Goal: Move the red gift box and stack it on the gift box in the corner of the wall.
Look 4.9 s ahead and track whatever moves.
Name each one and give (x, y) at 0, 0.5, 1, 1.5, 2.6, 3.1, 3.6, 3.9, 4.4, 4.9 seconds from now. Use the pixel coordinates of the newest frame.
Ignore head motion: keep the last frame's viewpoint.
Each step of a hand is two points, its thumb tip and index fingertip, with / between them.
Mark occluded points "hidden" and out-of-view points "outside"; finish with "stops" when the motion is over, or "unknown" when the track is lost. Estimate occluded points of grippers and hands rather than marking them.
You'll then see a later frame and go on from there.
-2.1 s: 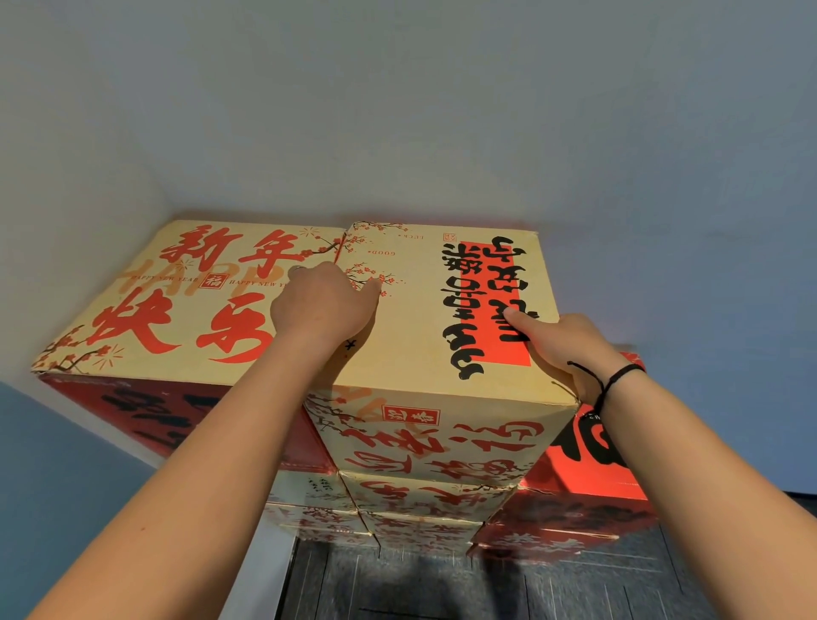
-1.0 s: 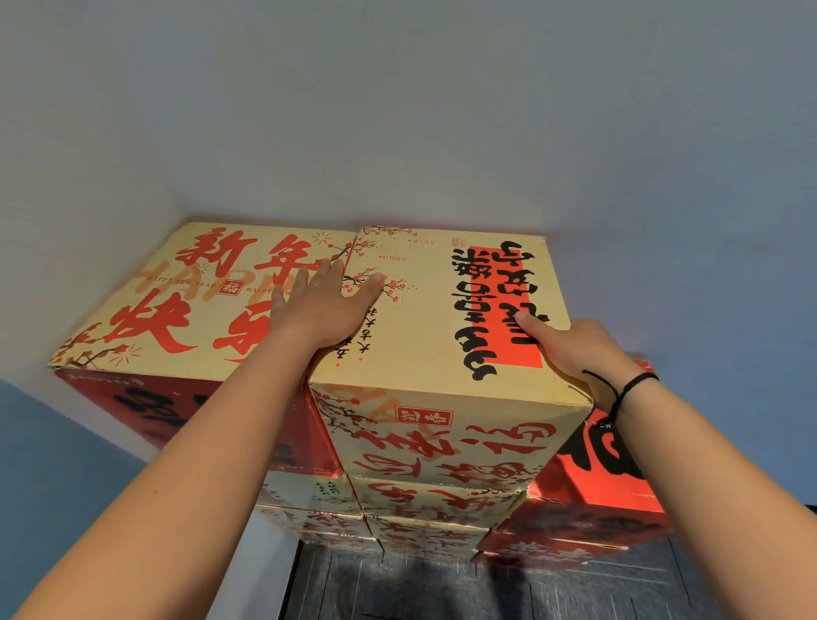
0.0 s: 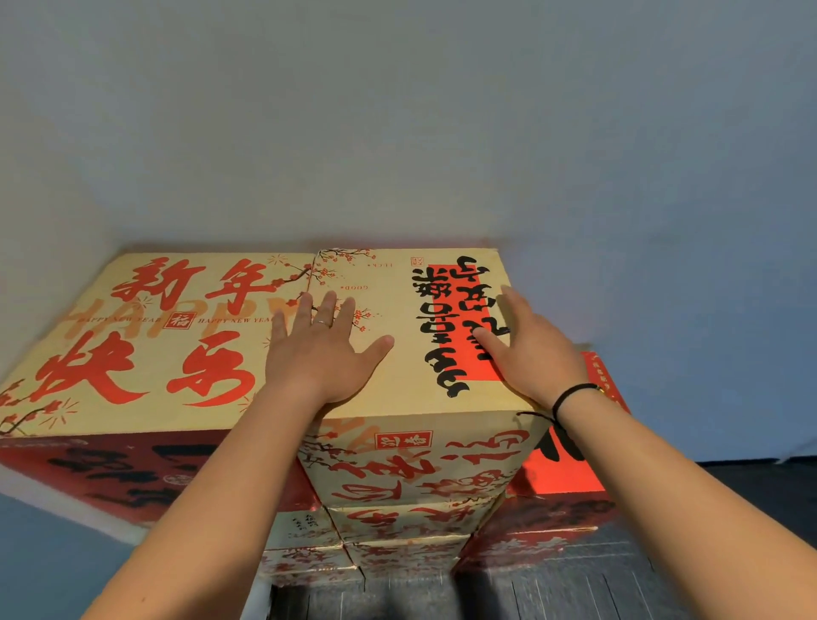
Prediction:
left hand: (390, 333)/(351, 293) (421, 333)/(386, 299) outside unknown
right hand: (475, 326)/(503, 292) (533, 368)/(538, 344) unknown

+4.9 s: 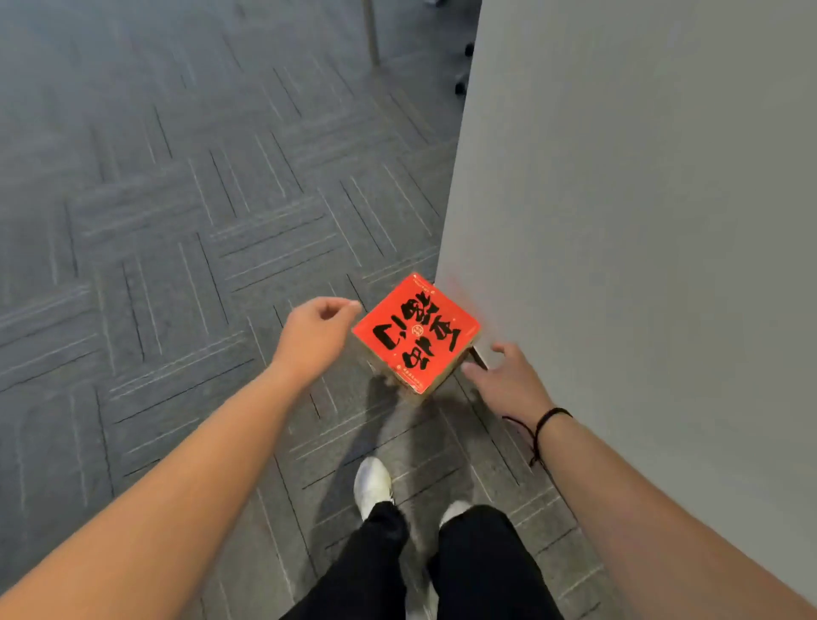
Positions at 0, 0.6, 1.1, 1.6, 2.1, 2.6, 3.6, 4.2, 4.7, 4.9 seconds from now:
red-topped gift box with black calligraphy: (416, 334) (418, 344) (418, 353) (372, 269) (412, 125) hidden hidden hidden hidden hidden
left hand: (357, 300)/(359, 310) (373, 313)/(371, 329) (386, 335)/(383, 343) (328, 214)/(323, 223) outside unknown
right hand: (462, 365)/(487, 351) (442, 320)/(460, 311) (424, 307)/(436, 309) (406, 214)/(414, 224) (518, 51)/(540, 35) unknown

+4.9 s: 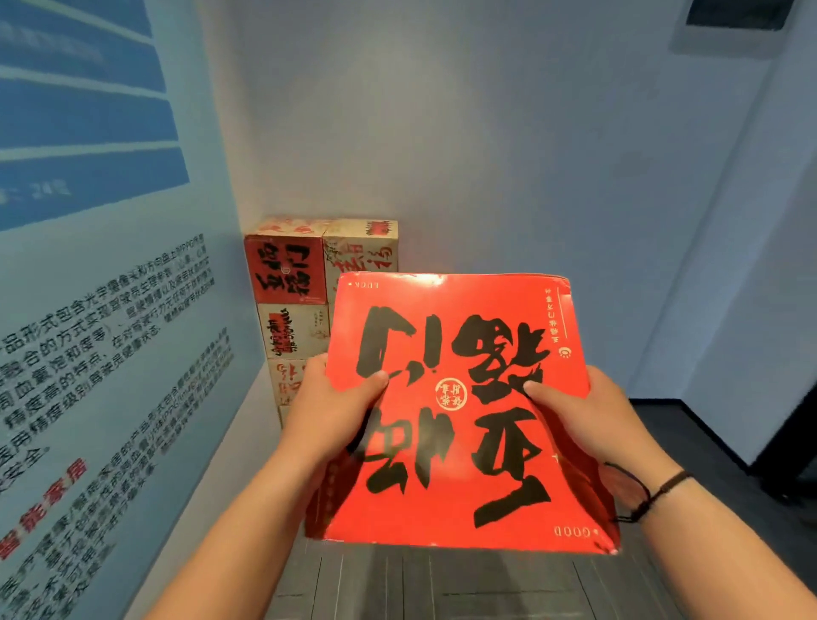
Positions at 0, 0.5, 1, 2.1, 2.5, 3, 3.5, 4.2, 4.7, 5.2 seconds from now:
red-topped gift box with black calligraphy: (453, 403) (459, 315) (462, 258) (435, 235) (434, 246) stops
left hand: (385, 375)/(369, 368) (421, 293)/(409, 296) (431, 242)/(416, 256) (413, 217)/(409, 222) (411, 228)/(399, 228) (411, 228)/(397, 232) (414, 227)/(399, 232) (412, 224)/(397, 226) (407, 228)/(397, 227) (413, 230)/(402, 226)
right hand: (526, 384)/(526, 383) (497, 298)/(499, 294) (489, 241)/(490, 237) (454, 223)/(455, 228) (450, 228)/(454, 236) (454, 228)/(454, 239) (455, 230)/(455, 241) (455, 231)/(454, 242) (455, 231)/(455, 238) (451, 228)/(456, 228)

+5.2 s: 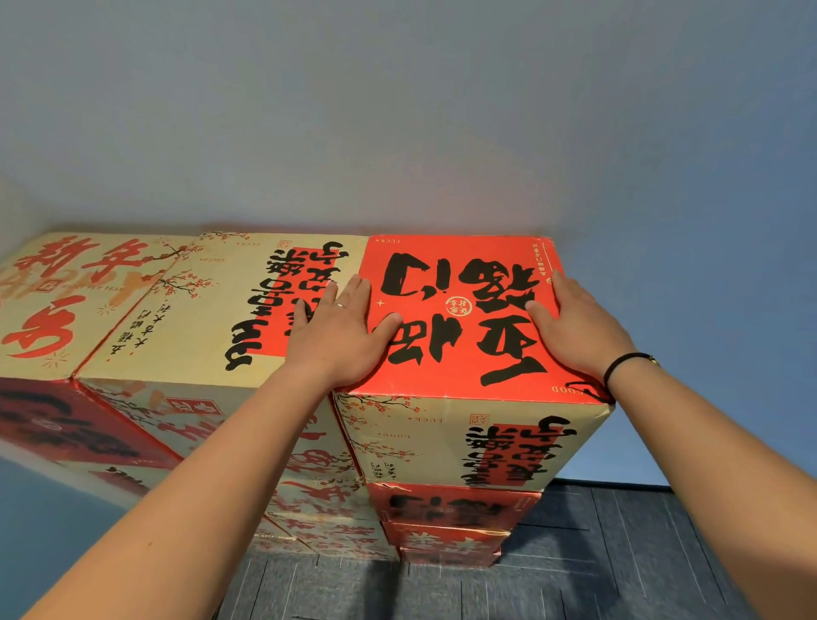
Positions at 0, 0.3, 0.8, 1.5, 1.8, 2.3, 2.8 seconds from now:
left hand: (394, 309)/(365, 274) (408, 314)/(370, 273) (405, 311)/(368, 272) (399, 328)/(376, 291) (383, 332)/(374, 305) (346, 357)/(357, 342) (316, 389)/(319, 359)
right hand: (525, 295)/(539, 272) (525, 300)/(547, 268) (524, 295)/(547, 265) (508, 333)/(533, 312) (454, 365)/(473, 328) (426, 410)/(454, 358) (398, 461)/(428, 393)

